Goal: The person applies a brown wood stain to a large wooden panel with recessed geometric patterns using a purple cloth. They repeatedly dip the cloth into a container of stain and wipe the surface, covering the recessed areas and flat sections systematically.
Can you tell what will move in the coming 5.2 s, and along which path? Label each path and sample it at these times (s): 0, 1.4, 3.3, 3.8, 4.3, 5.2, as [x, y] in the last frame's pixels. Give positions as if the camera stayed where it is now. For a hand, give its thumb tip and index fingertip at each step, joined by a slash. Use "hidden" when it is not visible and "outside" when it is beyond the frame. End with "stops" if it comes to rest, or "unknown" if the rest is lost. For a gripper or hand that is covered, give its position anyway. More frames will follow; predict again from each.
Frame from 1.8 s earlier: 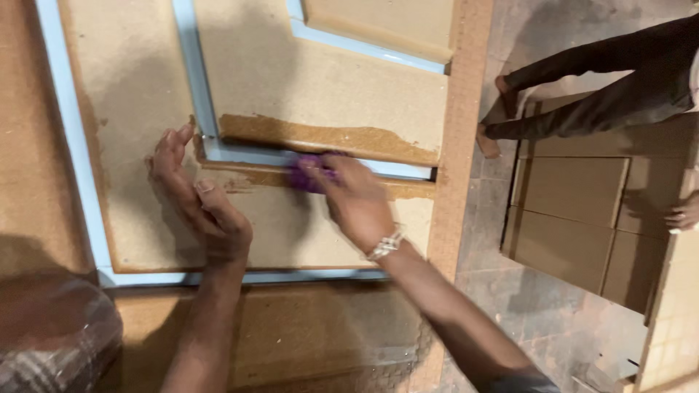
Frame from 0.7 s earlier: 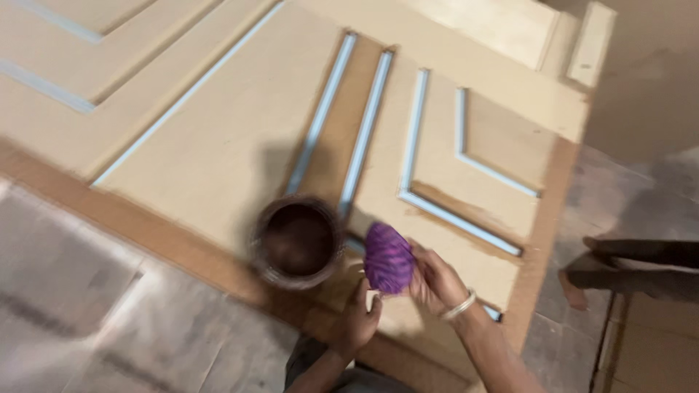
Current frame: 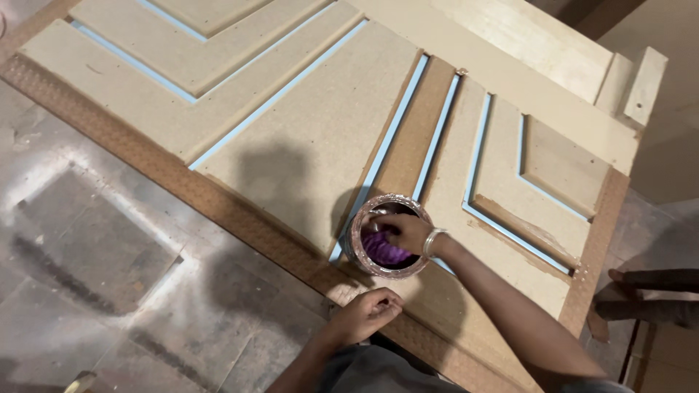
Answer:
purple cloth: [384, 248] [472, 212] [483, 138] [484, 118] [484, 125] [483, 141]
left hand: [397, 311]/[399, 306] [466, 175]/[473, 163] [460, 151]/[472, 130] [460, 149]/[471, 129] [460, 148]/[471, 128] [467, 145]/[479, 129]
right hand: [389, 238]/[374, 224] [468, 224]/[470, 212] [482, 134]/[486, 129] [482, 121]/[488, 114] unknown

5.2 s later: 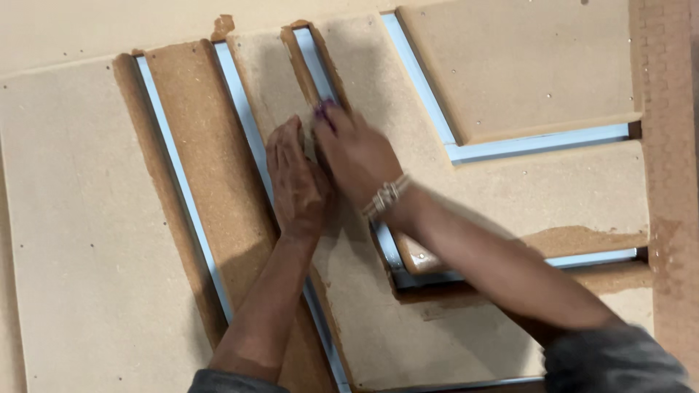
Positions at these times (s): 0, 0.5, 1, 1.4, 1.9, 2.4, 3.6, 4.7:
purple cloth: [325, 112] [360, 192] [341, 183] [425, 294] outside outside [379, 216] [313, 106]
left hand: [303, 152]/[294, 115] [292, 156]/[286, 107] [278, 159]/[278, 118] [284, 183]/[284, 154] [252, 323]/[255, 296] [230, 353]/[234, 330] [328, 159]/[315, 136] [309, 155]/[289, 119]
right hand: [324, 127]/[319, 106] [359, 220]/[351, 195] [348, 214]/[341, 183] [436, 305]/[426, 271] outside outside [379, 221]/[373, 194] [316, 104]/[318, 100]

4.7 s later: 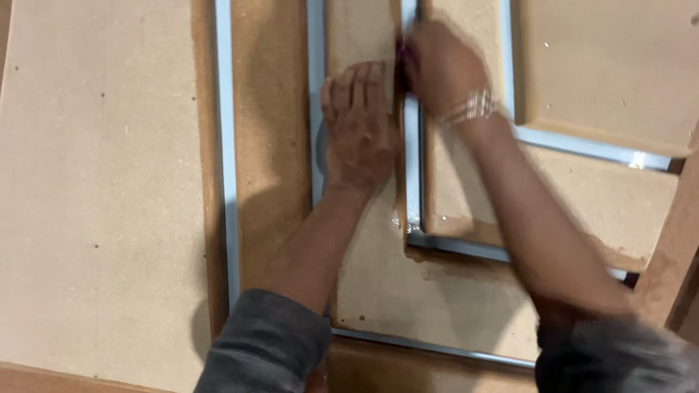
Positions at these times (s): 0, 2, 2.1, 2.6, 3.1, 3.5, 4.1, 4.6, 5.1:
purple cloth: [404, 55] [617, 285] [596, 278] [590, 280] [437, 275] [652, 300] [409, 299] [433, 288] [327, 177]
left hand: [379, 117]/[377, 62] [378, 112]/[377, 78] [374, 119]/[377, 79] [364, 112]/[368, 72] [359, 131]/[375, 90] [336, 120]/[330, 123] [368, 93]/[352, 71] [202, 261]/[214, 237] [129, 354]/[169, 320]
right hand: [410, 53]/[411, 48] [602, 291]/[603, 277] [592, 289]/[588, 274] [594, 293]/[598, 272] [440, 312]/[435, 288] [645, 337]/[650, 303] [395, 344]/[387, 315] [426, 320]/[406, 291] [333, 197]/[301, 180]

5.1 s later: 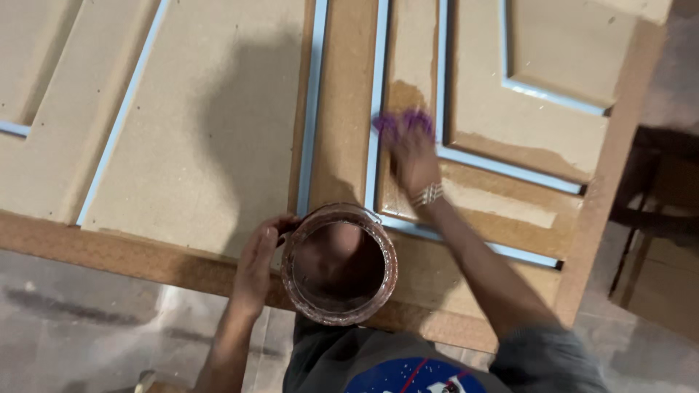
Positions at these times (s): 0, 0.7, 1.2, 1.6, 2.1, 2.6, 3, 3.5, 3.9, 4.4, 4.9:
purple cloth: [402, 124] [448, 250] [366, 245] [353, 228] [374, 206] [451, 224] [427, 211] [600, 232] [425, 181] [590, 249] [562, 243]
brown stain can: [339, 264] [349, 258] [350, 239] [355, 225] [347, 203] [322, 199] [292, 204] [305, 192] [311, 196] stops
left hand: [273, 226]/[291, 212] [314, 254]/[319, 212] [315, 234]/[312, 186] [317, 218]/[314, 175] [309, 207]/[301, 159] [292, 201]/[276, 164] [267, 221]/[249, 172] [279, 194]/[262, 169] [307, 219]/[274, 186] [423, 199]/[428, 176] [446, 186]/[437, 160]
right hand: [401, 143]/[383, 125] [480, 256]/[455, 233] [384, 246]/[369, 221] [353, 215]/[339, 182] [393, 206]/[386, 193] [454, 222]/[454, 207] [412, 219]/[422, 196] [583, 246]/[603, 230] [422, 203]/[421, 177] [569, 264]/[586, 245] [558, 251]/[558, 242]

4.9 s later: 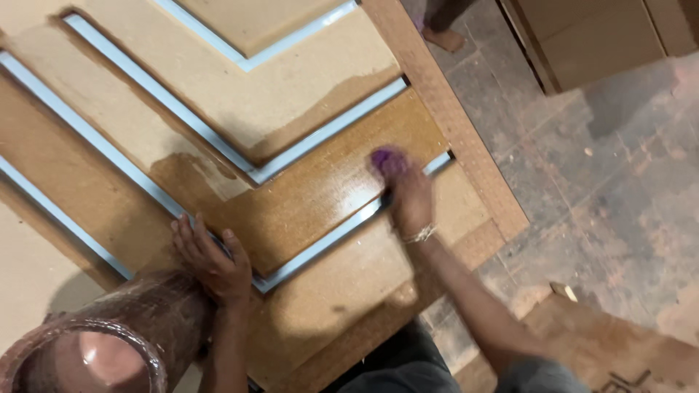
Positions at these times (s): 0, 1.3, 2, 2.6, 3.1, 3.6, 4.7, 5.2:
purple cloth: [387, 160] [253, 250] [138, 169] [5, 51] [28, 69] [180, 147] [237, 218] [255, 218]
left hand: [226, 227]/[196, 213] [194, 253]/[169, 227] [154, 266]/[122, 241] [129, 237]/[112, 211] [127, 231]/[118, 208] [125, 234]/[122, 209] [145, 224]/[142, 203] [154, 220]/[149, 202]
right hand: [389, 171]/[384, 162] [277, 270]/[248, 257] [163, 166]/[132, 180] [26, 62]/[5, 61] [47, 76]/[20, 71] [226, 148]/[178, 156] [259, 217]/[230, 215] [277, 232]/[248, 237]

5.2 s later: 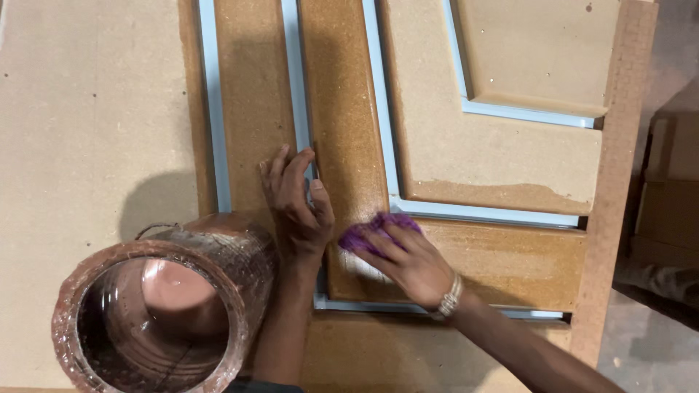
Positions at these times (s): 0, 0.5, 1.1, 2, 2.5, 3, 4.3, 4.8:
purple cloth: [375, 233] [420, 207] [399, 208] [574, 217] [632, 226] [596, 214] [372, 3] [372, 105]
left hand: [314, 176]/[309, 152] [318, 178]/[311, 155] [321, 179]/[312, 159] [317, 180]/[308, 162] [320, 184]/[313, 167] [320, 188]/[311, 170] [317, 182]/[312, 162] [317, 183]/[310, 161]
right hand: [384, 261]/[358, 247] [419, 213]/[412, 201] [402, 228]/[393, 211] [560, 226]/[567, 218] [643, 231]/[629, 211] [595, 237]/[591, 214] outside [373, 107]/[360, 94]

